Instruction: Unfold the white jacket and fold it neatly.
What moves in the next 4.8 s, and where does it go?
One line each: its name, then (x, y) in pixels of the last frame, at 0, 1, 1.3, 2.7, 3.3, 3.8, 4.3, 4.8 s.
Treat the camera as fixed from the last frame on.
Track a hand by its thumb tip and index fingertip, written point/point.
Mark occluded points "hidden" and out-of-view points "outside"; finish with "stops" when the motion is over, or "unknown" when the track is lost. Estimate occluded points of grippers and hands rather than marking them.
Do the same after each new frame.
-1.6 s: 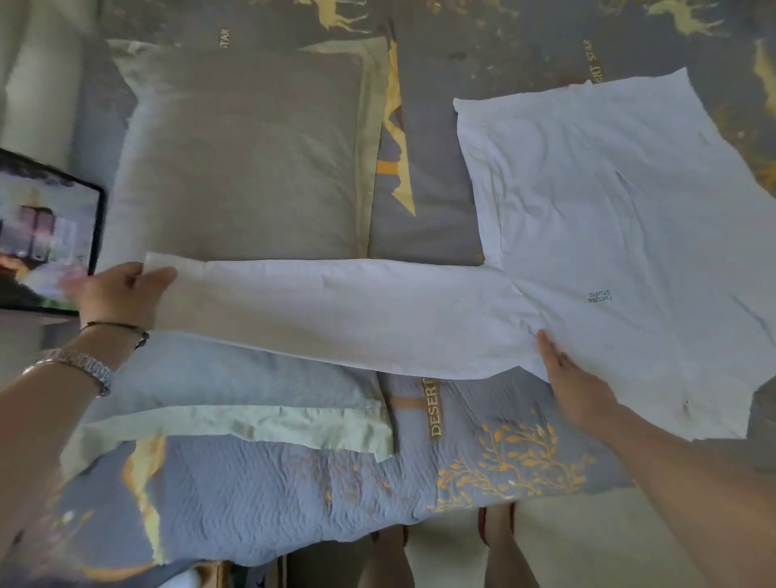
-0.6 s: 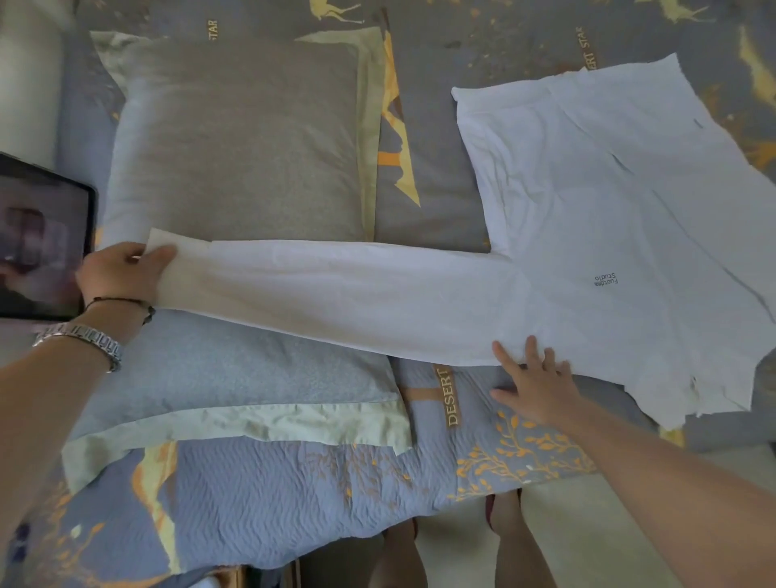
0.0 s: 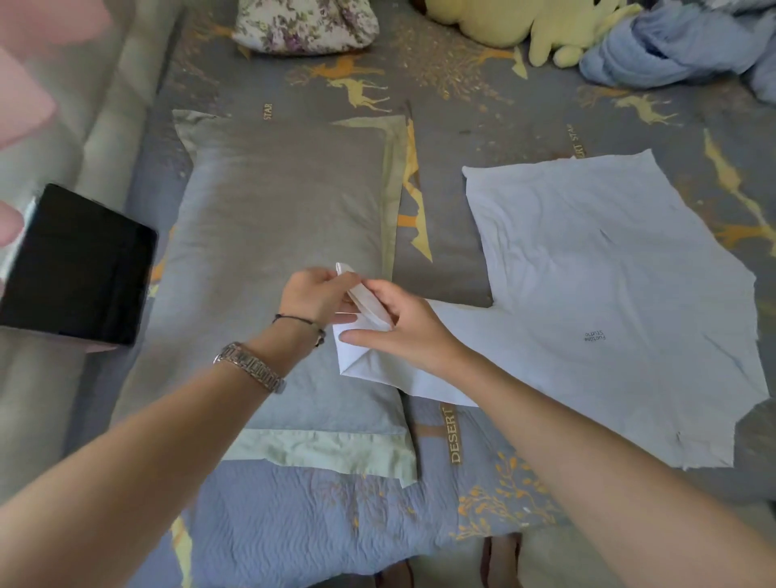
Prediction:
white zip-up jacket: (600, 303) (633, 303) (638, 302) (604, 270) (595, 277) (595, 275) (610, 289) (610, 289)
left hand: (356, 277)/(357, 289) (514, 365)/(467, 345) (512, 370)/(480, 350) (531, 382)/(527, 368) (560, 381)/(555, 351) (568, 360)/(553, 343) (545, 331)/(539, 329) (564, 276)/(554, 277)
right hand: (344, 335)/(350, 285) (583, 199)/(572, 210) (622, 180)/(604, 188) (595, 149)/(576, 159) (549, 191)/(547, 163) (556, 198)/(547, 170) (599, 202)/(593, 176) (713, 257)/(715, 233)

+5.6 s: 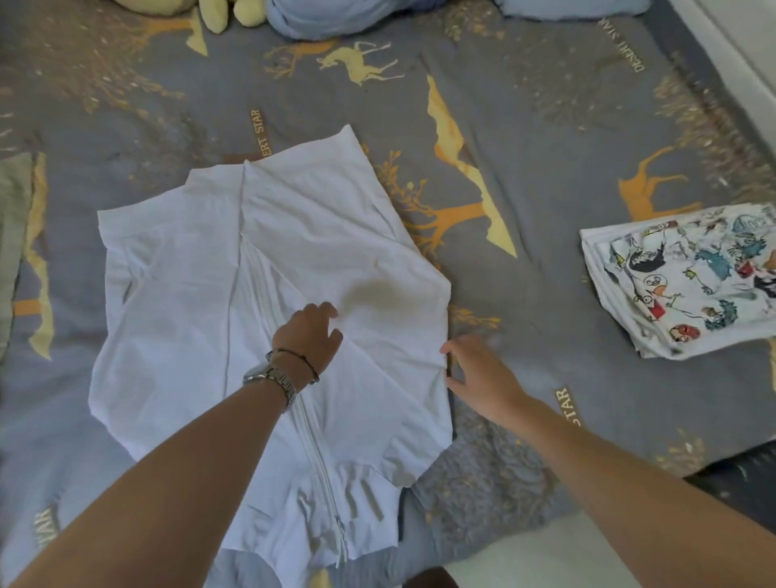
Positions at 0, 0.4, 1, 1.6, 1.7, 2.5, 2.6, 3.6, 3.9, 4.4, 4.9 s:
white zip-up jacket: (285, 339) (285, 339) (285, 339) (280, 346) (280, 349) (263, 330) (260, 309) (280, 294) (277, 290) (270, 289) (268, 294)
left hand: (336, 323)/(334, 309) (282, 450)/(284, 425) (256, 565)/(258, 537) (219, 541)/(230, 508) (221, 539)/(232, 508) (162, 484)/(173, 477) (146, 444)/(151, 451) (174, 345)/(173, 349) (159, 347)/(158, 347) (173, 435)/(199, 387) (165, 456)/(194, 401)
right hand: (445, 370)/(442, 348) (428, 420)/(412, 394) (407, 498)/(390, 474) (422, 471)/(406, 452) (420, 470)/(401, 453) (403, 381)/(408, 381) (381, 341)/(393, 347) (357, 288)/(371, 281) (359, 286)/(364, 271) (397, 356)/(353, 336) (408, 336)/(366, 324)

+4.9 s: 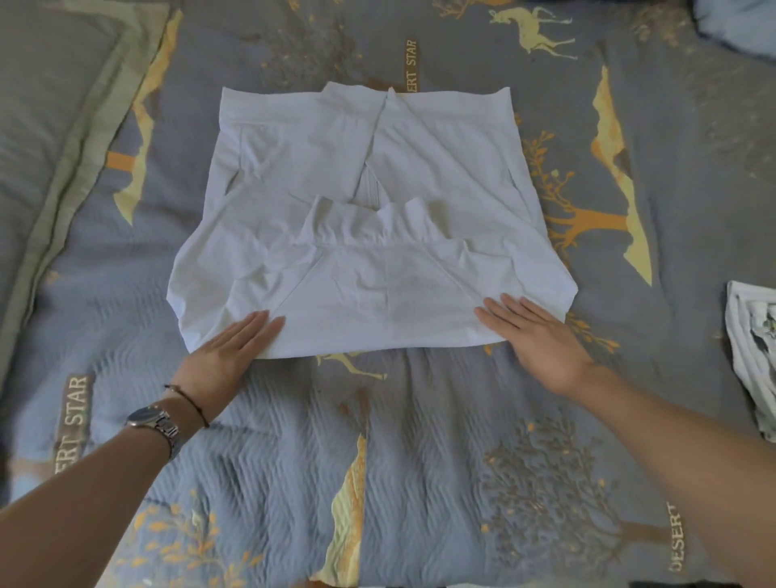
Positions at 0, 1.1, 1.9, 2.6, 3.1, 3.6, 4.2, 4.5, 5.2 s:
white zip-up jacket: (370, 236) (364, 271) (371, 281) (385, 267) (381, 271) (376, 256) (376, 259) (373, 255) (370, 256)
left hand: (223, 366)/(271, 318) (202, 397)/(200, 383) (163, 300)/(166, 302) (260, 156)/(259, 154) (282, 164)/(277, 152) (390, 249)/(377, 207) (299, 239)/(262, 199) (353, 233)/(320, 189) (448, 261)/(425, 222)
right hand: (522, 330)/(479, 301) (540, 383)/(553, 379) (561, 313)/(573, 310) (499, 182)/(502, 183) (483, 191)/(493, 179) (395, 251)/(410, 203) (453, 247)/(476, 207) (508, 252)/(545, 216) (527, 255)/(533, 218)

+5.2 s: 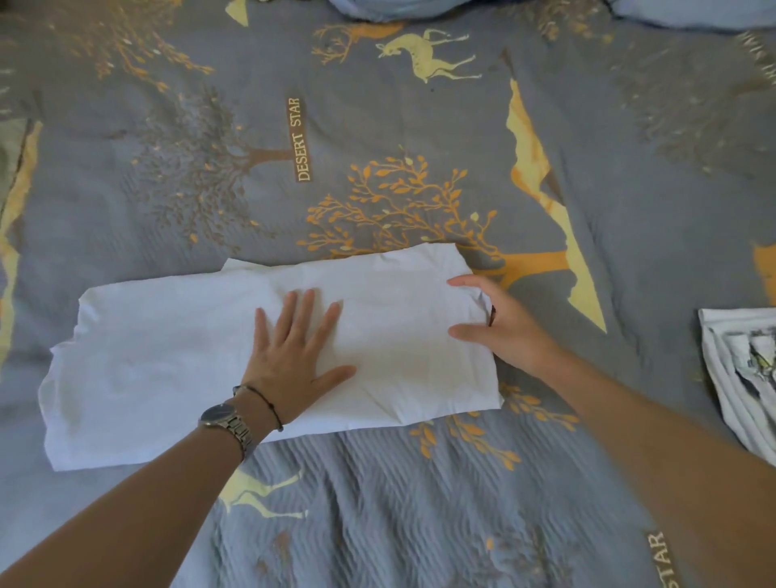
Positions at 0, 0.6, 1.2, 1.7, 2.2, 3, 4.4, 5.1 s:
white zip-up jacket: (279, 358) (250, 360) (72, 389) (137, 368) (136, 368) (158, 363) outside outside
left hand: (355, 361)/(332, 308) (333, 391)/(301, 292) (47, 386)/(20, 316) (7, 409)/outside (76, 378)/(25, 320) (106, 369)/(69, 294) (485, 580)/(519, 442) outside
right hand: (448, 332)/(447, 288) (429, 330)/(421, 265) (136, 384)/(92, 313) (68, 381)/(68, 307) (161, 349)/(172, 296) (203, 356)/(219, 294) outside outside

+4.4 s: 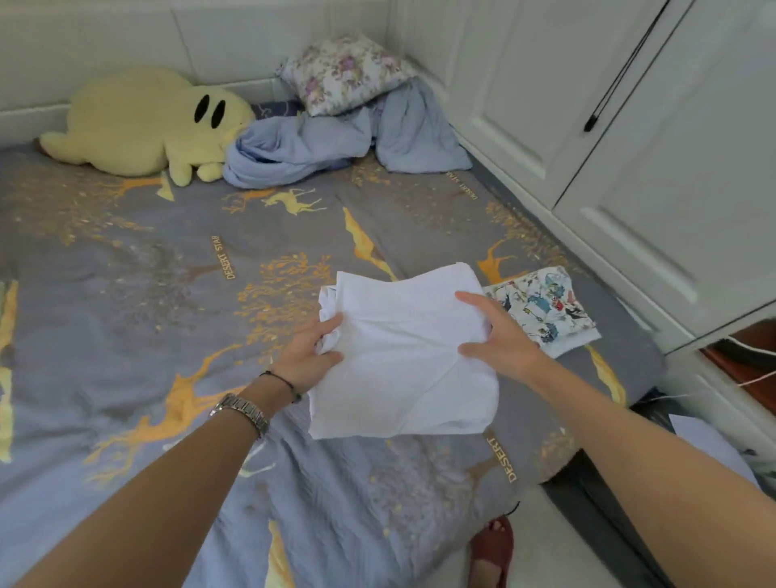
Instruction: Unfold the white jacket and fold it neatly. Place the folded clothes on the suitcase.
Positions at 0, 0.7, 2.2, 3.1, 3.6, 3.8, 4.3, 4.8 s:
white zip-up jacket: (406, 355) (556, 303) (539, 308) (545, 301) (625, 284) (711, 298) outside hidden
folded cartoon-print white garment: (542, 313) hidden (510, 412) (497, 410) (513, 397) (539, 402) (713, 490) outside
left hand: (338, 353)/(340, 314) (522, 307)/(504, 280) (521, 321)/(507, 304) (520, 309)/(503, 287) (580, 284)/(568, 246) (649, 292)/(632, 240) outside unknown
right hand: (463, 348)/(455, 295) (585, 293)/(567, 262) (564, 307)/(555, 286) (573, 307)/(569, 278) (671, 302)/(676, 257) outside outside unknown

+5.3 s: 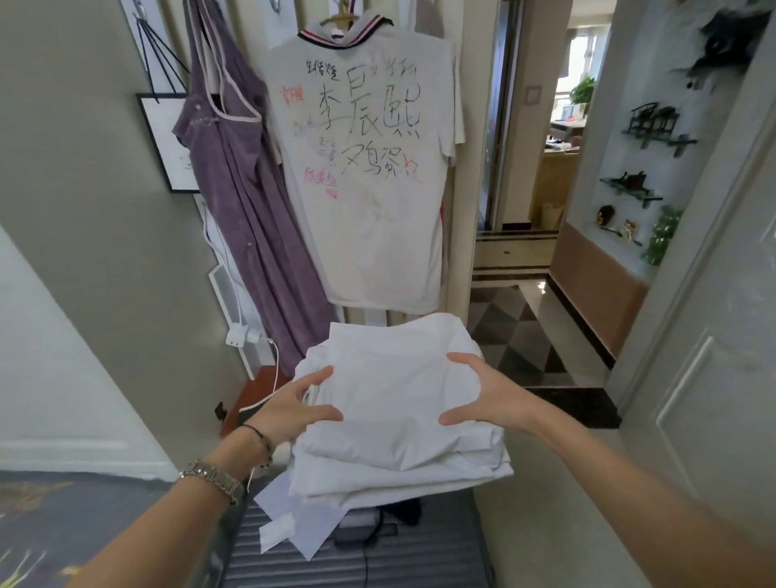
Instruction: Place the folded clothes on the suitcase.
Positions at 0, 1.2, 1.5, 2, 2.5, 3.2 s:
white zip-up jacket: (394, 398) (427, 352) (410, 368) (384, 369) (379, 378) (379, 380)
left hand: (343, 412)/(336, 364) (422, 373)/(385, 362) (409, 391)/(372, 385) (388, 387)/(357, 387) (386, 394)/(357, 396) (381, 403)/(360, 409)
right hand: (435, 416)/(446, 351) (456, 343)/(425, 318) (434, 358)/(402, 337) (395, 354)/(376, 342) (391, 363)/(369, 352) (388, 361)/(379, 352)

